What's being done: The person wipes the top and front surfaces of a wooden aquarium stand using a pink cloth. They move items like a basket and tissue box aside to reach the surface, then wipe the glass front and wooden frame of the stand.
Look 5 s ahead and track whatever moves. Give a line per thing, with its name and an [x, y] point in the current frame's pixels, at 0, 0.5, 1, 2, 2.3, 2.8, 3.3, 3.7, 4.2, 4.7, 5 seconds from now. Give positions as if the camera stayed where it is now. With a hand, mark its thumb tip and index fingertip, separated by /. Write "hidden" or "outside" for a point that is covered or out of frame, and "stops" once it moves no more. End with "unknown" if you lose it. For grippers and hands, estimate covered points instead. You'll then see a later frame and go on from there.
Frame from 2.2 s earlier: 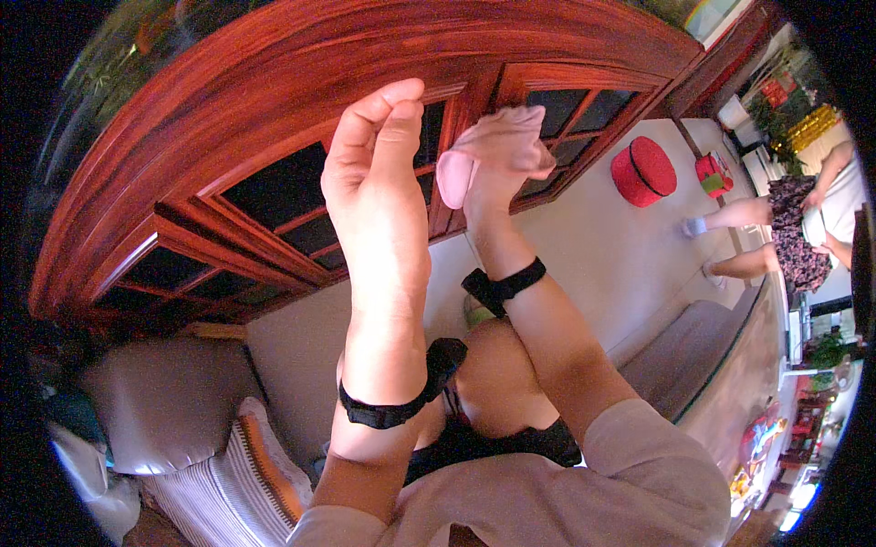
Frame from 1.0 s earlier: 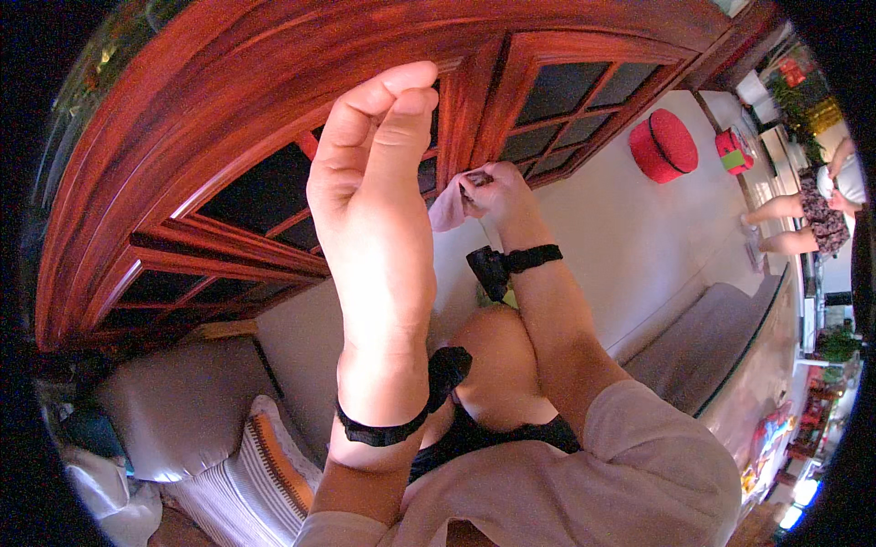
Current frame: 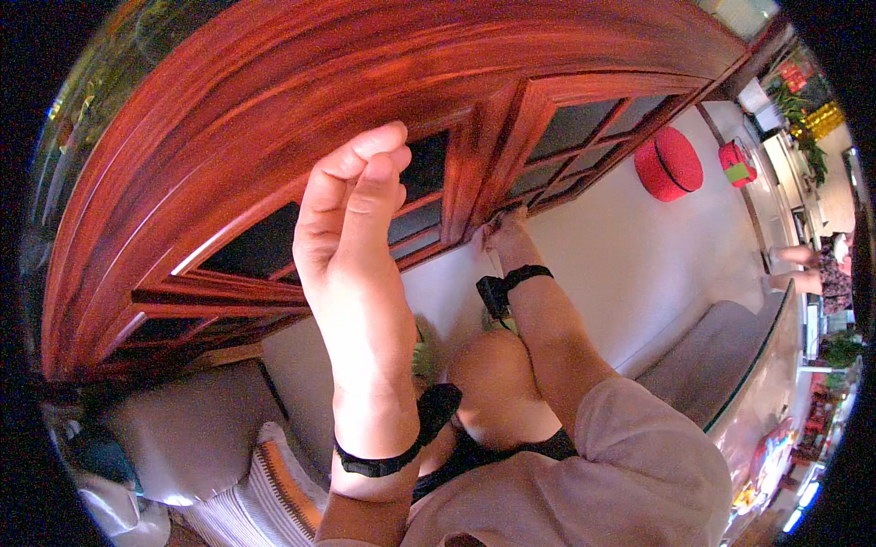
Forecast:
pink cloth: [490, 228] [500, 205] [543, 124] [451, 159] [381, 214] [426, 209] [300, 217] [246, 275] [289, 298] [408, 251] [388, 199]
left hand: [382, 160]/[393, 134] [347, 185]/[358, 162] [295, 211]/[306, 186] [230, 253]/[232, 221] [207, 275]/[210, 246] [169, 290]/[167, 271] [147, 359]/[144, 343] [145, 382]/[141, 359] [162, 359]/[160, 333] stops
right hand: [525, 197]/[505, 200] [515, 188]/[510, 195] [464, 132]/[490, 89] [409, 175]/[423, 162] [371, 230]/[374, 222] [415, 219]/[426, 209] [283, 234]/[281, 239] [233, 282]/[227, 278] [289, 309]/[270, 310] [423, 232]/[427, 216] [396, 180]/[387, 167]

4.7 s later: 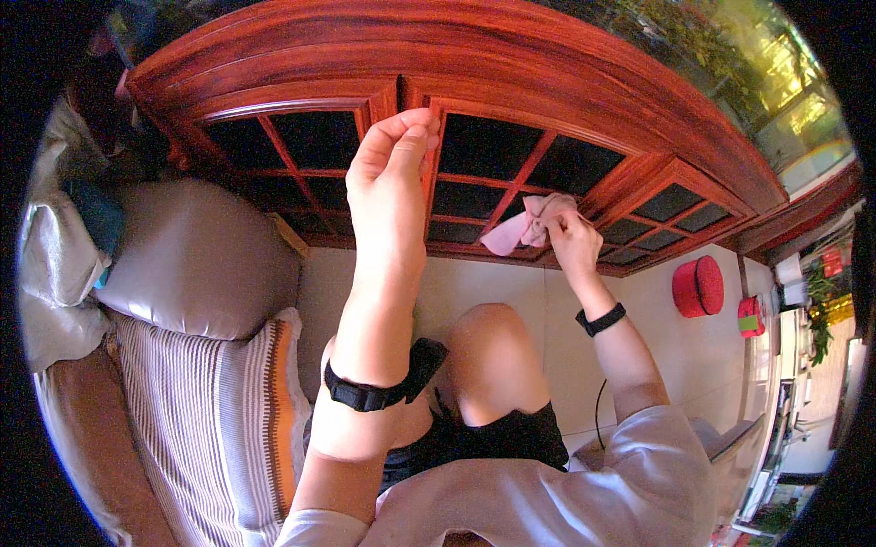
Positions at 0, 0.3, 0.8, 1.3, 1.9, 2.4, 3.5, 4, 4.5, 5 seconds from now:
pink cloth: [528, 224] [571, 172] [479, 208] [454, 231] [485, 211] [419, 234] [500, 243] [512, 237] [497, 256] [470, 254]
left hand: [418, 124]/[428, 115] [430, 121]/[440, 112] [432, 125]/[442, 117] [446, 128]/[457, 121] [409, 126]/[419, 117] [432, 130]/[440, 121] [480, 133]/[489, 124] [453, 127]/[465, 116] [443, 131]/[453, 119] [430, 134]/[440, 123]
right hand: [547, 217]/[555, 208] [580, 165]/[586, 154] [481, 216]/[478, 204] [463, 233]/[455, 220] [479, 211]/[480, 201] [427, 219]/[427, 219] [515, 229]/[522, 225] [529, 228]/[524, 230] [530, 240]/[516, 244] [477, 239]/[476, 245]

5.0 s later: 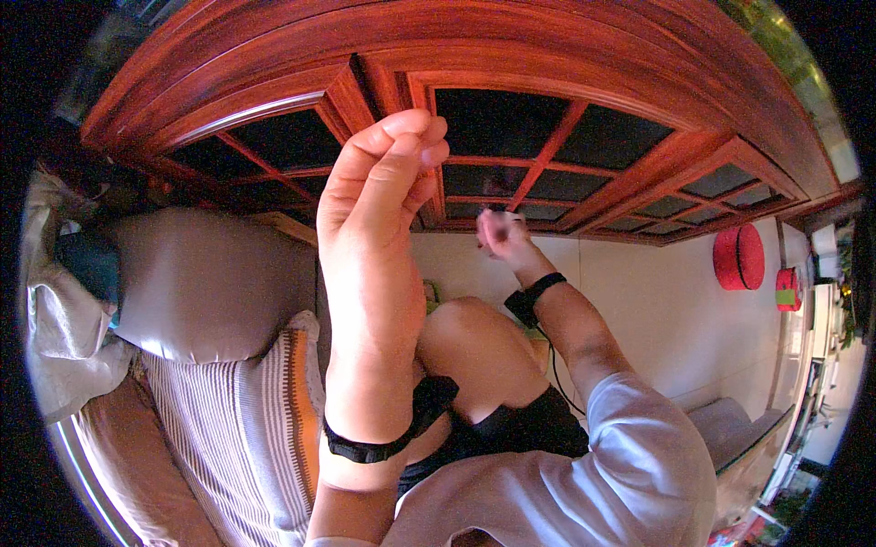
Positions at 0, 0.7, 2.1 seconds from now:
pink cloth: [493, 228] [455, 238] [433, 225]
left hand: [391, 141]/[406, 119] [311, 182]/[329, 158] [206, 244]/[210, 219]
right hand: [500, 211]/[499, 219] [470, 209]/[469, 213] [437, 197]/[443, 206]

